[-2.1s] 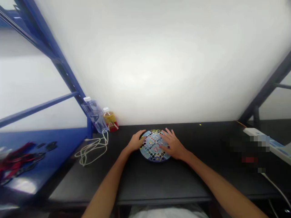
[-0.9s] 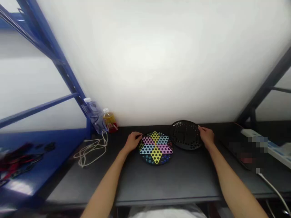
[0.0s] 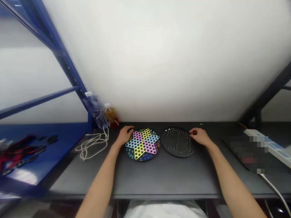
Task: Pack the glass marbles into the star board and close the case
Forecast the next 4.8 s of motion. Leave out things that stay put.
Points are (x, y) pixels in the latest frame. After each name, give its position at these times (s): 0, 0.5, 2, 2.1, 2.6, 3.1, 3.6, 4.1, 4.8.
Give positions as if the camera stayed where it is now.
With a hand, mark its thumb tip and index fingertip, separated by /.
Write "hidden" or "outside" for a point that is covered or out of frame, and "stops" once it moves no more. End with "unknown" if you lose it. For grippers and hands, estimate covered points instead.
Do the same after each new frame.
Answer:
right hand: (192, 135)/(190, 134) (158, 144)/(157, 145) (159, 139)/(159, 140) (163, 132)/(162, 135) (159, 141)/(160, 141) (164, 130)/(163, 134) (155, 144)/(157, 145) (161, 131)/(161, 135) (156, 144)/(158, 146)

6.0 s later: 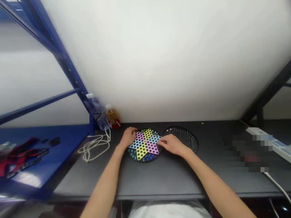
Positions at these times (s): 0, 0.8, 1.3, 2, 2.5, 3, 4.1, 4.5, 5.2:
right hand: (159, 142)/(162, 147) (171, 128)/(168, 130) (169, 129)/(173, 137) (166, 141)/(170, 144) (171, 141)/(172, 146) (177, 140)/(172, 142) (172, 143)/(170, 143) (172, 142)/(166, 142) (178, 147)/(175, 145)

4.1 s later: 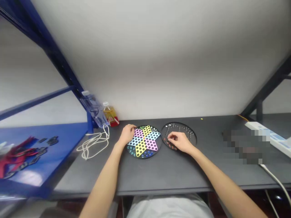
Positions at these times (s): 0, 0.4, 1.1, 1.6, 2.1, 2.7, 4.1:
right hand: (170, 139)/(169, 139) (170, 138)/(165, 139) (177, 143)/(174, 142) (172, 140)/(170, 140) (182, 151)/(180, 145) (179, 150)/(176, 145) (166, 139)/(166, 140)

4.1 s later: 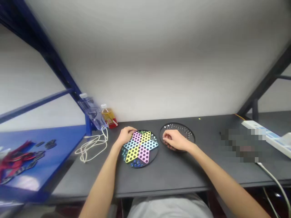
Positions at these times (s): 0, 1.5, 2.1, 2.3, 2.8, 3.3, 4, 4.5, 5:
right hand: (165, 139)/(164, 141) (157, 140)/(158, 140) (158, 135)/(158, 135) (158, 138)/(155, 136) (157, 138)/(156, 137) unknown

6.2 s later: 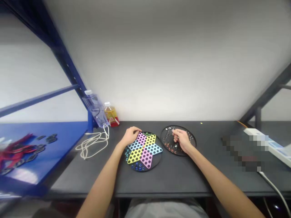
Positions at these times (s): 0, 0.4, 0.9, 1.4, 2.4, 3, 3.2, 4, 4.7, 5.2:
handful of white glass marbles: (175, 135) (173, 141) (172, 143) (172, 144) (174, 148) stops
right hand: (174, 130)/(175, 135) (171, 132)/(171, 138) (171, 134)/(168, 137) (170, 136)/(165, 135) (171, 136)/(165, 135) (172, 141)/(167, 139) (172, 142)/(167, 140) (174, 145)/(170, 141) (175, 142)/(173, 141) (180, 149)/(178, 145)

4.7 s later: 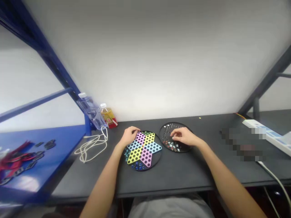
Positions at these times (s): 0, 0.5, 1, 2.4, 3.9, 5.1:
round star-patterned Chinese checkers board: (143, 150) (143, 150) (143, 150) (145, 164) stops
handful of green glass marbles: hidden hidden hidden hidden (161, 150) (173, 138)
left hand: (137, 131)/(141, 131) (137, 131)/(141, 131) (138, 131)/(141, 131) (151, 139)/(151, 139) (147, 132)/(148, 135) (147, 134)/(148, 135)
right hand: (174, 139)/(172, 138) (179, 146)/(177, 142) (178, 144)/(177, 141) (163, 152)/(164, 152) (162, 147)/(161, 146) (167, 135)/(169, 139)

